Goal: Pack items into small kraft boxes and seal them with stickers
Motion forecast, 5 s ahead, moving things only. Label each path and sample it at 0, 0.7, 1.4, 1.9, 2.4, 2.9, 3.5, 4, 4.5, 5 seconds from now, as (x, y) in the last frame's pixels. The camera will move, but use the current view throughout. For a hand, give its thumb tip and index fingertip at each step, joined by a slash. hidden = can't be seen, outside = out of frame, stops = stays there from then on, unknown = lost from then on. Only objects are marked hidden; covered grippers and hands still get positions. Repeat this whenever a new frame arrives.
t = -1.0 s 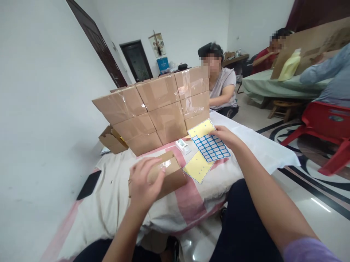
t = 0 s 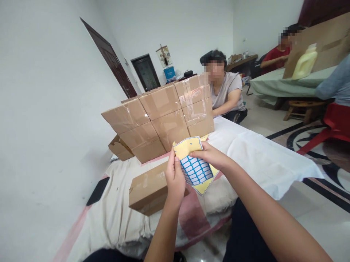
small kraft box: (151, 190) (151, 190) (151, 190) (161, 188) (162, 188) (163, 187) (162, 187) (163, 189) stops
sheet of blue-bordered stickers: (194, 162) (229, 165) stops
small white sticker: hidden (171, 166) (173, 170) (183, 158) (180, 165) (178, 166) (182, 171) hidden hidden hidden
left hand: (177, 157)/(175, 146) (167, 168)/(169, 168) (168, 173)/(169, 172) (144, 173)/(142, 170) (144, 175)/(141, 169) (145, 174)/(142, 169) (145, 174)/(142, 169) (145, 174)/(143, 170) (148, 173)/(144, 170) (145, 172)/(142, 170)
right hand: (189, 156)/(186, 153) (228, 147)/(228, 140) (179, 167)/(180, 171) (186, 161)/(183, 161) (183, 169)/(180, 167) (181, 171)/(179, 170) (183, 171)/(182, 170) (182, 171)/(182, 173) (176, 172)/(178, 171) (176, 169)/(180, 170)

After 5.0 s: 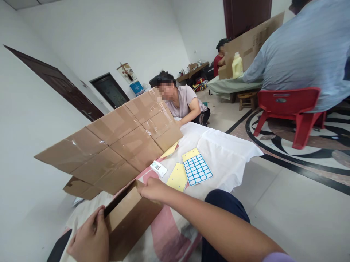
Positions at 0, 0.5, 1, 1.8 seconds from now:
left hand: (101, 210)/(101, 207) (99, 214)/(99, 211) (105, 223)/(107, 217) (119, 228)/(114, 222)
right hand: (137, 193)/(144, 192) (139, 194)/(145, 191) (131, 216)/(126, 190) (135, 216)/(129, 192)

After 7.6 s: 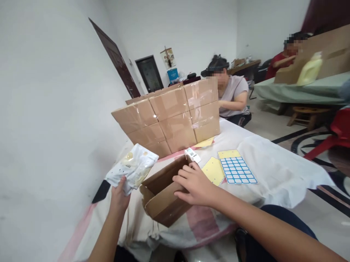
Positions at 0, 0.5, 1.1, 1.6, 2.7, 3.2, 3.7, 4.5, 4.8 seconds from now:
small kraft box: (167, 193) (167, 192) (186, 203) (183, 195) hidden hidden (184, 193) (174, 195) (175, 196)
white plastic pouch: (132, 167) (127, 158) (166, 153) (165, 173) (174, 194) (177, 196) (198, 183) hidden hidden
left hand: (126, 174)/(124, 169) (114, 167)/(112, 160) (152, 170)/(152, 160) (170, 201)/(171, 201) unknown
right hand: (175, 193)/(174, 181) (176, 191)/(175, 179) (182, 169)/(178, 164) (187, 161)/(181, 162) (192, 187)/(190, 186) (184, 188)/(181, 185) (202, 154)/(203, 163) (187, 184)/(180, 163) (184, 184)/(177, 161)

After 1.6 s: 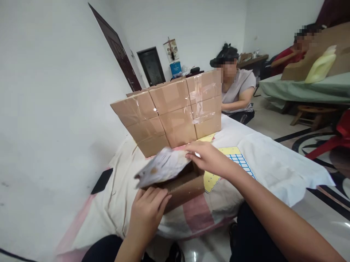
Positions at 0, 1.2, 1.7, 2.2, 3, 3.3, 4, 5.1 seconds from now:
small kraft box: (180, 189) hidden hidden (181, 187) (171, 189) (172, 190) (169, 186) (169, 187)
white plastic pouch: (163, 167) (172, 187) (175, 190) (196, 178) hidden hidden hidden hidden
right hand: (186, 156)/(180, 157) (190, 182)/(188, 181) (182, 183)/(179, 179) (201, 149)/(202, 159) (185, 178)/(178, 158) (182, 178)/(176, 156) (192, 145)/(194, 146) (190, 145)/(191, 147)

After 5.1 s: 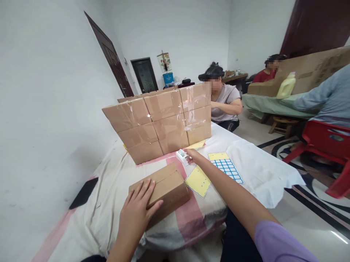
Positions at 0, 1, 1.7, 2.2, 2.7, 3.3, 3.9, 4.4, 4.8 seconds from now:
piece of clear tape: hidden hidden hidden hidden hidden hidden (190, 158) (169, 175) (158, 173)
left hand: (158, 199)/(154, 182) (157, 198)/(154, 182) (157, 198)/(154, 181) (157, 198)/(154, 182) (158, 198)/(154, 181) (159, 199)/(154, 182) (157, 198)/(153, 181) (166, 172)/(167, 161) (151, 172)/(153, 176)
right hand: (183, 151)/(183, 152) (184, 157)/(185, 159) (188, 159)/(190, 162) (184, 156)/(185, 159) (185, 154)/(184, 157) (185, 159)/(186, 161) (188, 161)/(190, 160) (170, 179)/(173, 182) (167, 173)/(162, 169)

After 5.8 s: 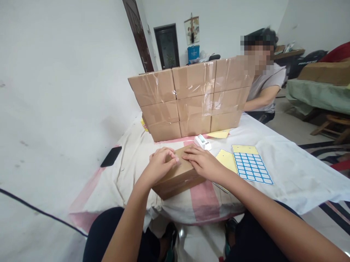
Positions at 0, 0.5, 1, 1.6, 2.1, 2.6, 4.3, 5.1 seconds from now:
small kraft box: (178, 175) (178, 176) (179, 176) (179, 175) (180, 175) (180, 175) (205, 168) (205, 168)
sheet of blue-bordered stickers: (252, 164) (252, 164) (252, 164) (252, 164) (252, 164) (252, 164) hidden (239, 145)
piece of clear tape: (177, 160) (179, 162) (179, 158) (181, 159) (182, 159) (181, 158) (205, 152) (205, 152)
left hand: (176, 158)/(174, 161) (178, 160)/(174, 160) (177, 154)/(175, 158) (180, 157)/(178, 165) (180, 157)/(176, 162) (178, 156)/(176, 161) (192, 153)/(186, 146) (237, 152)/(232, 145)

